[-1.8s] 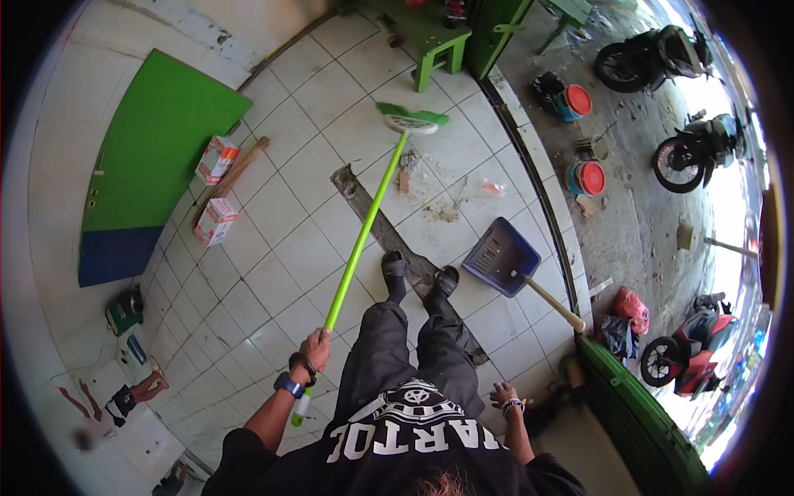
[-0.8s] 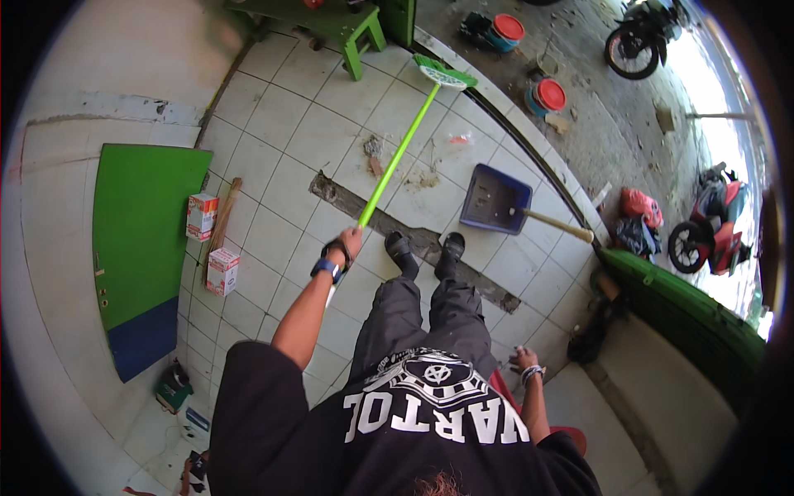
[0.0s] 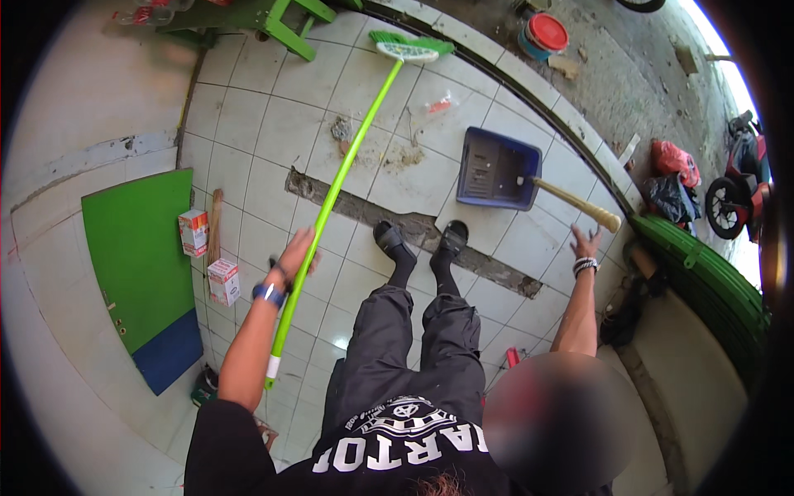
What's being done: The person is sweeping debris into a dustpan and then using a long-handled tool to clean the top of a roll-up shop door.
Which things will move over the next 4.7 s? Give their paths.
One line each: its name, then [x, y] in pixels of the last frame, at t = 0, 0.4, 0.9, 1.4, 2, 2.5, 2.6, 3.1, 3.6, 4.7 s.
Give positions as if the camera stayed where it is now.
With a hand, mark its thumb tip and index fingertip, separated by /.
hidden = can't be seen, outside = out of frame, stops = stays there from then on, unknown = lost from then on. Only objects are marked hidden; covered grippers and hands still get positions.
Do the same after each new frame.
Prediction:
green broom: [340, 180] [346, 190] [406, 172] [363, 194] [285, 237] [263, 207] [273, 207] [352, 258] [307, 176] [338, 279]
blue long-handled dustpan: [501, 171] [502, 179] [514, 238] [525, 219] [485, 175] [457, 178] [458, 176] [447, 175] [453, 174] [462, 181]
left hand: [310, 229]/[314, 241] [298, 274]/[294, 279] [342, 212]/[331, 216] [301, 244]/[292, 246] [265, 326]/[270, 338] [266, 233]/[252, 212] [268, 241]/[261, 218] [348, 294]/[341, 272] [297, 210]/[294, 187] [340, 318]/[330, 295]
right hand: [572, 226]/[597, 223] [584, 234]/[591, 228] [602, 344]/[602, 340] [603, 320]/[603, 319] [551, 232]/[563, 233] [510, 214]/[522, 213] [506, 216]/[517, 215] [484, 211]/[495, 210] [497, 210]/[508, 212] [510, 221]/[518, 216]

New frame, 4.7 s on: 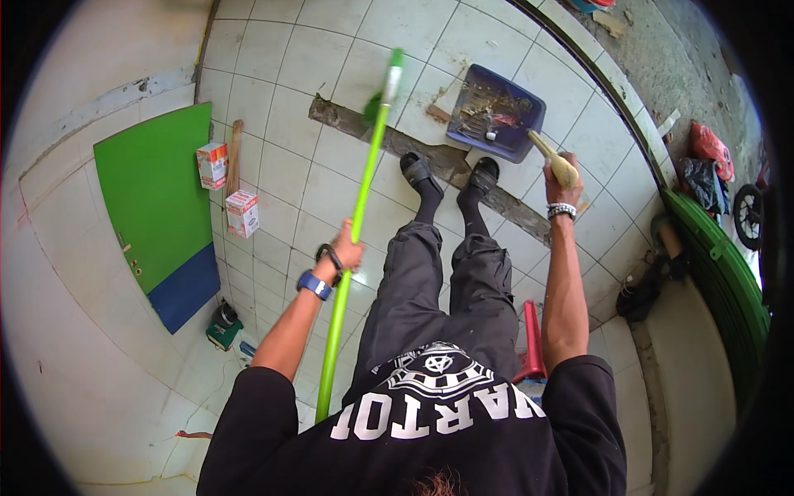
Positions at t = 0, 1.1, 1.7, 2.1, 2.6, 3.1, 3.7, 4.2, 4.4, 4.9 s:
green broom: [361, 205] [453, 208] [450, 133] [338, 116] [463, 182] [431, 150] [333, 236] [402, 252] [374, 259] [469, 274]
blue long-handled dustpan: [499, 115] [514, 117] [540, 111] [536, 106] [528, 103] [547, 114] [530, 124] [508, 129] [515, 134] [521, 141]
left hand: [361, 245]/[351, 221] [426, 273]/[424, 242] [432, 170]/[429, 147] [328, 152]/[321, 125] [427, 246]/[425, 217] [420, 188]/[410, 155] [342, 287]/[332, 267] [398, 323]/[389, 295] [381, 310]/[369, 288] [468, 348]/[459, 323]
right hand: [550, 160]/[560, 157] [571, 158]/[582, 157] [598, 158]/[606, 162] [595, 159]/[603, 160] [585, 152]/[595, 154] [598, 160]/[607, 162] [602, 173]/[610, 170] [584, 159]/[592, 153] [589, 162]/[598, 156] [601, 165]/[607, 157]

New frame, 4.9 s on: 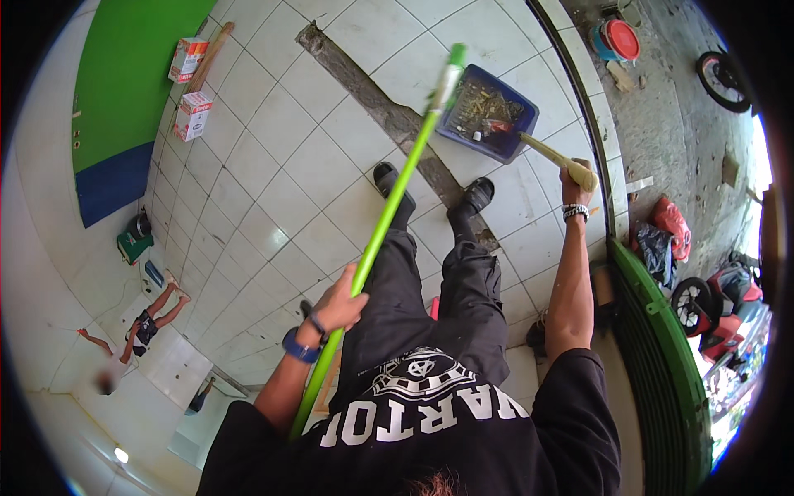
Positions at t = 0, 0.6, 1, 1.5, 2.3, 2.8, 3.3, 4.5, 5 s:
green broom: [387, 217] [382, 228] [384, 234] [403, 238] [421, 222] [467, 234] [402, 169] [564, 181] [528, 284]
blue long-handled dustpan: [489, 115] [506, 126] [505, 129] [508, 133] [530, 151] [546, 155] [565, 152] [530, 280] [537, 276]
left hand: [362, 299]/[360, 270] [377, 298]/[370, 270] [377, 307]/[372, 279] [392, 312]/[386, 287] [402, 295]/[390, 257] [447, 271]/[447, 245] [350, 324]/[342, 282] [540, 184]/[550, 170] [491, 298]/[507, 275]
right hand: [563, 166]/[572, 161] [576, 171]/[585, 167] [578, 175]/[586, 171] [585, 183]/[594, 178] [594, 214]/[603, 211] [591, 207]/[600, 207] [589, 296]/[592, 296] [493, 338]/[492, 342] [500, 320]/[499, 326]

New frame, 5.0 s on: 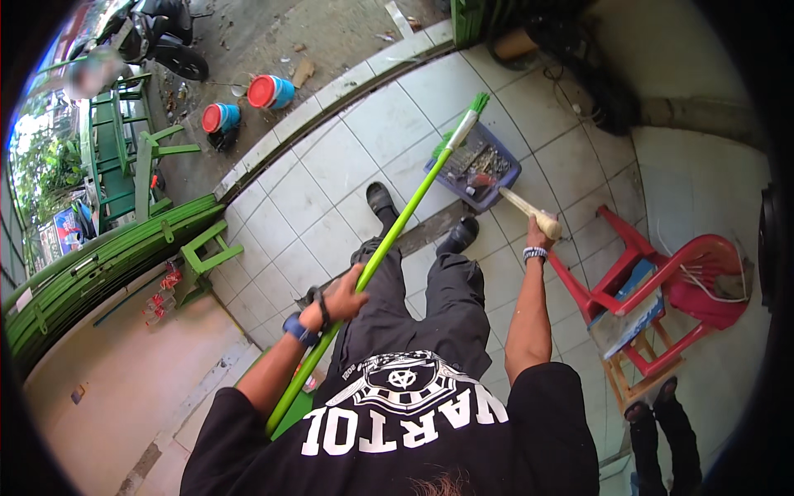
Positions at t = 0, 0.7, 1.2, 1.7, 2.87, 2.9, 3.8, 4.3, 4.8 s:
green broom: [391, 238] [284, 109] [241, 76] [265, 43] [241, 55] [242, 52] [252, 46] [252, 42] [284, 28]
blue long-handled dustpan: [475, 166] [400, 81] [398, 54] [384, 39] [345, 18] [345, 18] [374, 13] outside outside
left hand: [366, 296]/[366, 270] [281, 132]/[278, 115] [290, 43]/[293, 40] [253, 48]/[259, 42] [237, 57]/[242, 63] [241, 54]/[244, 60] [249, 53]/[251, 57] [266, 51]/[266, 54] [282, 33]/[283, 33]
right hand: [533, 214]/[545, 213] [501, 176]/[518, 177] [484, 135]/[497, 134] [480, 99]/[492, 99] [421, 22]/[436, 18] [422, 21]/[436, 17] [442, 3]/[460, 3] outside/[472, 1] outside

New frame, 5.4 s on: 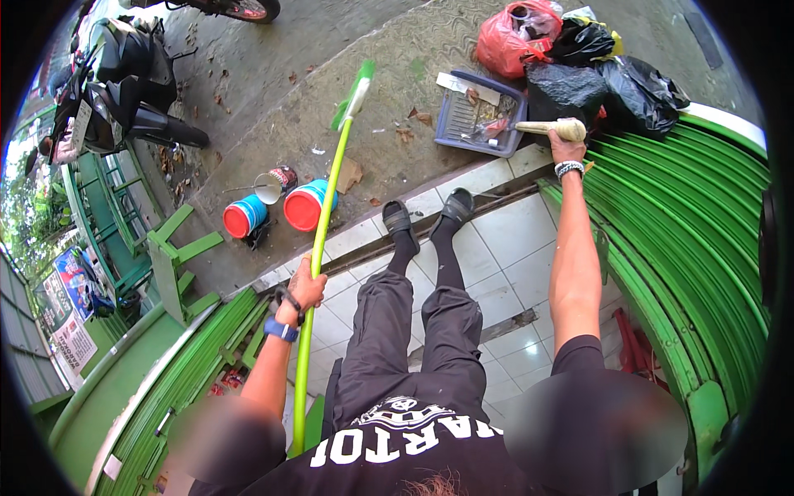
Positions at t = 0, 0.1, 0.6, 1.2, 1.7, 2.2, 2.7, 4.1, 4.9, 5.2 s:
green broom: [323, 223] [328, 229] [329, 242] [322, 275] [319, 287] [324, 290] [310, 307] [281, 292] [365, 276] [327, 317]
blue long-handled dustpan: [483, 115] [471, 118] [468, 117] [438, 126] [431, 130] [430, 132] [432, 133] [413, 136] stops
left hand: [322, 277]/[315, 262] [334, 274]/[329, 261] [331, 317]/[327, 300] [330, 337]/[328, 322] [336, 316]/[330, 310] [339, 330]/[333, 317] [324, 321]/[319, 316] [277, 257]/[272, 251] [364, 333]/[360, 314] [336, 343]/[329, 334]
right hand: [544, 126]/[554, 122] [531, 124]/[541, 118] [537, 121]/[545, 115] [512, 131]/[520, 121] [508, 131]/[515, 121] [510, 132]/[518, 122] [511, 134]/[518, 124] [502, 142]/[508, 133] [492, 135]/[497, 125] [493, 136]/[498, 127]

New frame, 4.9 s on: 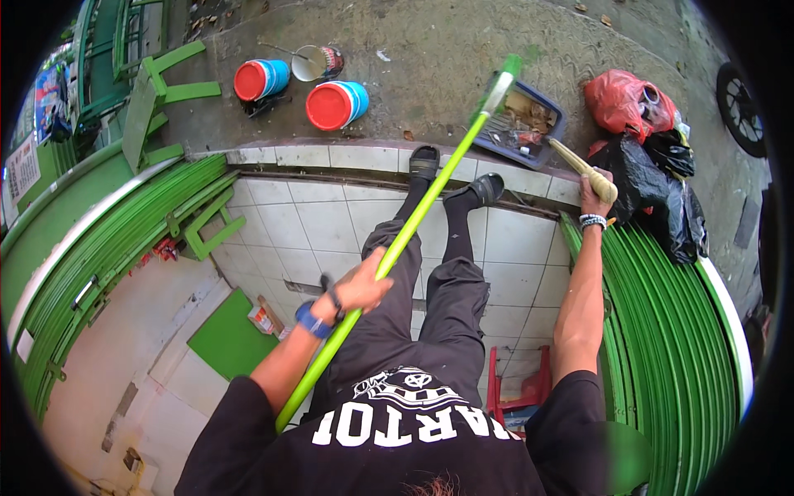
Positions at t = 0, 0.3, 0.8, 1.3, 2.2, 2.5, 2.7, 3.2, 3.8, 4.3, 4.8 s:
green broom: [413, 223] [333, 238] [367, 230] [395, 217] [396, 214] [414, 214] [377, 213] [413, 196] [280, 200] [306, 223] [301, 189]
blue long-handled dustpan: [521, 125] [515, 122] [520, 130] [526, 131] [539, 133] [548, 138] [543, 136] [548, 135] [538, 105] [608, 189] [600, 163]
left hand: [385, 283]/[385, 258] [332, 272]/[326, 257] [369, 284]/[368, 266] [386, 269]/[381, 243] [389, 254]/[388, 241] [381, 294]/[383, 272] [360, 285]/[359, 269] [342, 309]/[345, 290] [254, 285]/[251, 274] [259, 276]/[256, 273] [259, 249]/[251, 249]
right hand: [585, 174]/[593, 170] [584, 174]/[592, 171] [588, 176]/[595, 171] [599, 181]/[608, 177] [588, 185]/[596, 182] [595, 192]/[603, 188] [586, 186]/[594, 183] [586, 204]/[595, 204] [538, 285]/[545, 286] [545, 289]/[553, 296] [553, 290]/[556, 289]

